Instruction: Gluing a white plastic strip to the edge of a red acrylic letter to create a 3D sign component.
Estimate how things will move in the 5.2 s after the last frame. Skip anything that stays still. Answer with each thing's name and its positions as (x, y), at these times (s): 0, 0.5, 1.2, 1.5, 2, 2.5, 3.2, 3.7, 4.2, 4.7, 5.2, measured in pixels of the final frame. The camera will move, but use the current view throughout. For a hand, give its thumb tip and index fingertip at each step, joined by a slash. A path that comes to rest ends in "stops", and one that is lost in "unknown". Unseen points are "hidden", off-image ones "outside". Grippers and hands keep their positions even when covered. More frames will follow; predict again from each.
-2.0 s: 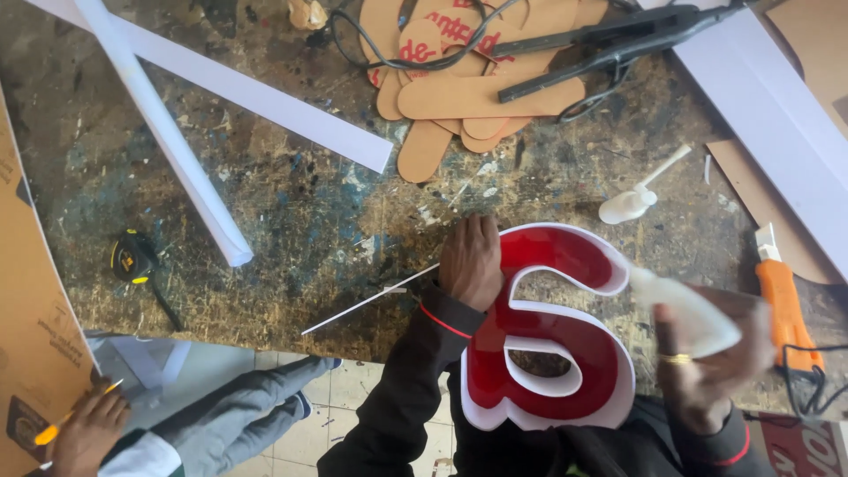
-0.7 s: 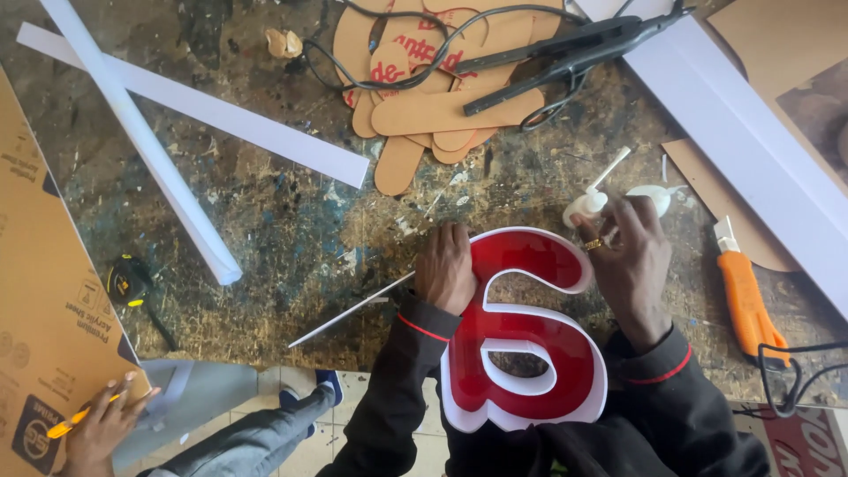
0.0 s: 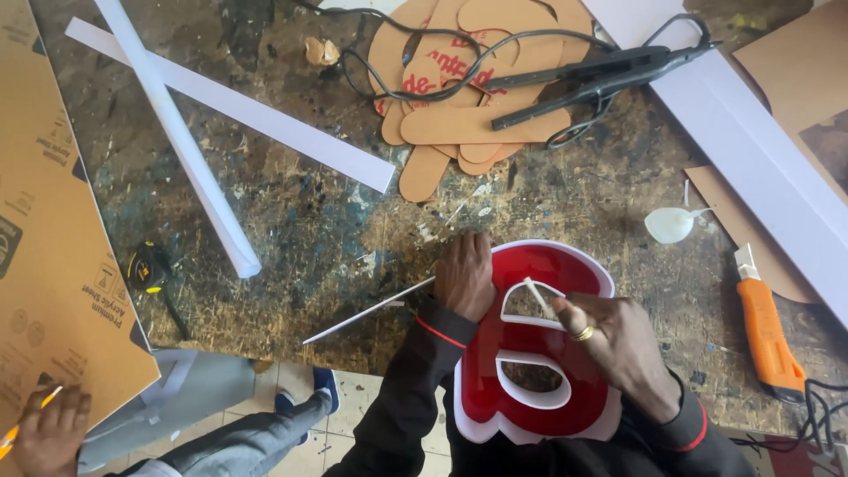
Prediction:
red acrylic letter with white edge strip: (535, 339) (534, 339) (538, 340) (537, 340) (536, 339) (536, 343) (536, 335) (534, 317) (531, 304) (540, 283) (537, 289)
white glue bottle with long angled nozzle: (578, 318) (583, 316) (649, 312) (751, 245) (723, 238) stops
left hand: (472, 260)/(483, 250) (471, 264)/(484, 238) (472, 266)/(485, 249) (470, 265)/(485, 247) (473, 263)/(484, 247) (481, 255)/(485, 244) (501, 238)/(505, 227) (529, 226)/(546, 210) (522, 223)/(552, 205) (541, 232)/(548, 213) (540, 237)/(543, 222)
right hand: (559, 308)/(585, 344) (573, 295)/(612, 331) (670, 310)/(644, 337) (721, 251)/(738, 236) (719, 270)/(770, 263) (536, 406)/(512, 343) (540, 369)/(507, 325) (508, 340)/(510, 297) (604, 249)/(600, 250) (590, 279)/(590, 268) (591, 282)/(584, 270)

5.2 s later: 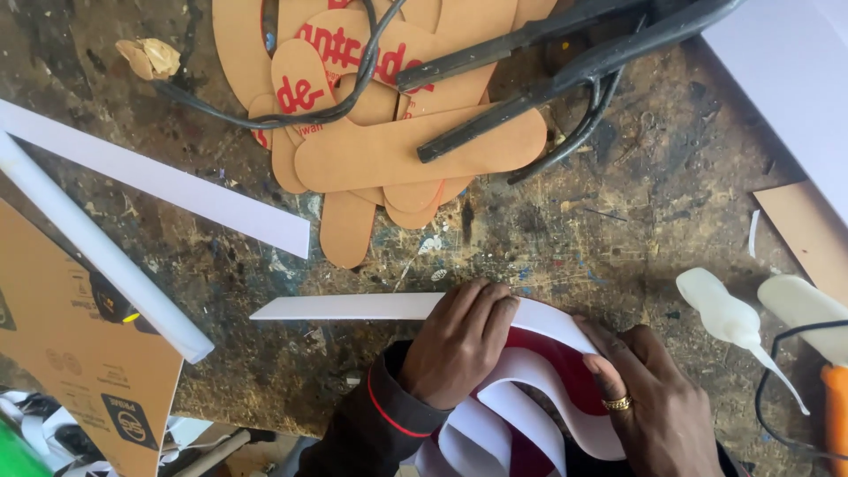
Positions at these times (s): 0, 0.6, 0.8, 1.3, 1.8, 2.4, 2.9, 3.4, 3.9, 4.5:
red acrylic letter with white edge strip: (514, 395) (510, 398) (507, 400) (502, 398) (507, 393) (513, 382) (507, 376) stops
left hand: (513, 313)/(513, 297) (503, 306)/(501, 318) (496, 306)/(493, 320) (467, 325)/(435, 313) (439, 337)/(435, 322) (448, 341)/(450, 324) (437, 332)/(448, 323) (435, 334)/(446, 316) (438, 320)/(446, 316) (435, 321)/(444, 317)
right hand: (591, 366)/(584, 327) (583, 360)/(580, 321) (546, 338)/(545, 306) (550, 336)/(547, 303) (557, 336)/(553, 310) (556, 347)/(555, 309) (572, 339)/(549, 306) (579, 346)/(553, 306) (570, 350)/(552, 309) (569, 344)/(555, 310)

